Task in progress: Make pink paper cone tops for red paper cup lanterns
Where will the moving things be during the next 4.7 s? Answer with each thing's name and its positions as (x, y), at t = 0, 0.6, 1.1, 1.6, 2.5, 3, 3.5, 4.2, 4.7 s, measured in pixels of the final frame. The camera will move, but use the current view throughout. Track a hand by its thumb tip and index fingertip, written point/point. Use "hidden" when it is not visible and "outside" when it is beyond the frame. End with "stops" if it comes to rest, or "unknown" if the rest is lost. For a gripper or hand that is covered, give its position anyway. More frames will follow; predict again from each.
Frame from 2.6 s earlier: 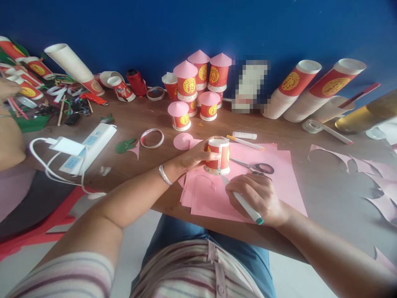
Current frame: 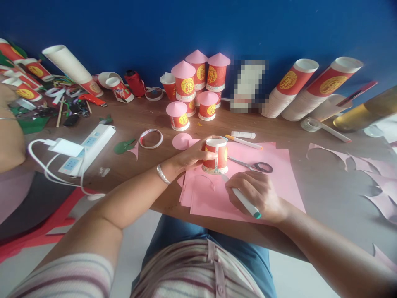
left hand: (219, 157)/(228, 143) (218, 157)/(227, 146) (215, 152)/(223, 135) (223, 156)/(225, 140) (222, 149)/(221, 139) (224, 152)/(224, 140) stops
right hand: (234, 184)/(229, 190) (233, 183)/(229, 188) (230, 188)/(227, 192) (226, 192)/(222, 193) (230, 186)/(225, 189) stops

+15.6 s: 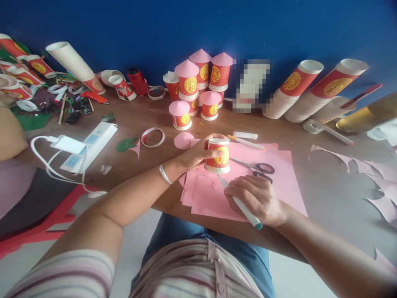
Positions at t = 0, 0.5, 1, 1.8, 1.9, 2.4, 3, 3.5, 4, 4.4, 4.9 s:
white marker with green end: (240, 204) (240, 203) (242, 202) (242, 198) stops
left hand: (225, 154)/(226, 140) (224, 149)/(221, 137) (221, 148)/(220, 133) (224, 152)/(226, 139) stops
right hand: (230, 191)/(226, 195) (230, 191)/(227, 193) (232, 189)/(229, 193) (233, 185)/(228, 188) stops

